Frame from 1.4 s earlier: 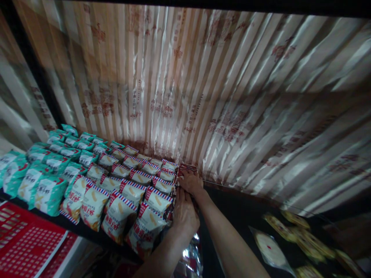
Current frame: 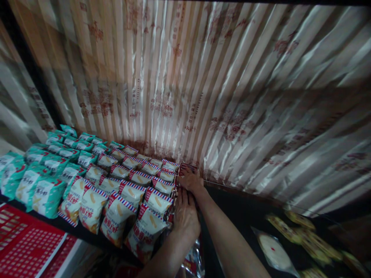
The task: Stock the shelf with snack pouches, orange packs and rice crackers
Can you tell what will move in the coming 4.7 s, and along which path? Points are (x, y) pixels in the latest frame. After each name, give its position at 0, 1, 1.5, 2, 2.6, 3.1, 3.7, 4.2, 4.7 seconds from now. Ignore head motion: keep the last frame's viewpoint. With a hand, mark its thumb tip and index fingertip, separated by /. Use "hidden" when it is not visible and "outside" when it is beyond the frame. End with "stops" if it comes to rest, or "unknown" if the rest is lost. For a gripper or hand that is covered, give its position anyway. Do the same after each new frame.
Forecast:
left hand: (194, 211)/(189, 192) (191, 208)/(189, 189) (202, 230)/(201, 205) unknown
right hand: (178, 176)/(181, 172) (176, 174)/(180, 169) (208, 182)/(206, 177) outside outside unknown

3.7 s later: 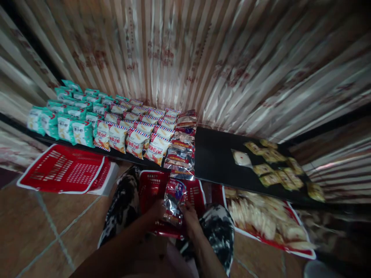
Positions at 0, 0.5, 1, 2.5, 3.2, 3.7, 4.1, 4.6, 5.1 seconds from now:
red and silver snack pouch: (174, 202) (186, 224) (201, 200) (196, 154) (188, 140) (187, 139) (185, 139) stops

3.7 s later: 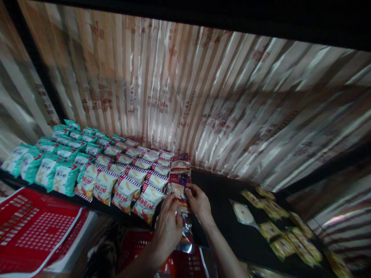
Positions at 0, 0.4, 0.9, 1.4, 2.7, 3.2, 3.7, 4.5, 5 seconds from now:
red and silver snack pouch: hidden hidden hidden hidden hidden hidden outside outside (197, 190)
left hand: (176, 214)/(180, 199) (174, 214)/(178, 200) (170, 223)/(176, 205) (169, 229)/(175, 212) outside unknown
right hand: (187, 189)/(185, 186) (186, 190)/(185, 186) (192, 209)/(189, 202) (194, 220)/(192, 210) outside/(161, 275) unknown

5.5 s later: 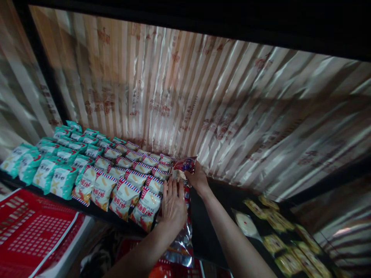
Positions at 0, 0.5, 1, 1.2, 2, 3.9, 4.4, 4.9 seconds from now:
left hand: (181, 200)/(181, 182) (182, 195)/(183, 183) (183, 199)/(184, 185) (183, 200)/(183, 185) (184, 203)/(182, 189) unknown
right hand: (187, 171)/(191, 160) (186, 174)/(188, 167) (178, 169)/(175, 168) (176, 167)/(176, 165) (176, 168)/(175, 164) outside outside outside

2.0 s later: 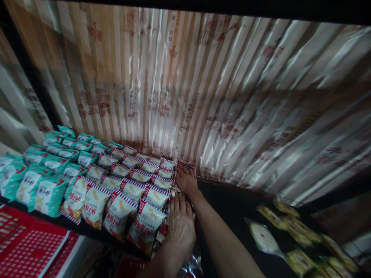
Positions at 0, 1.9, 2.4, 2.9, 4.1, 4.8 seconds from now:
red and silver snack pouch: hidden hidden outside outside outside (186, 225)
right hand: (178, 174)/(177, 169) outside outside outside outside (197, 228)/(198, 232)

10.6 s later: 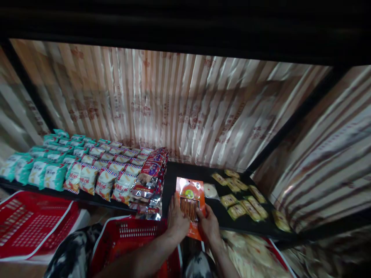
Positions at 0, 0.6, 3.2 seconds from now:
orange snack pack: (190, 206) (184, 174) (182, 170)
left hand: (186, 218)/(176, 197) (188, 190)/(183, 181) unknown
right hand: (198, 207)/(197, 203) (190, 174)/(191, 173) (164, 163)/(165, 161)

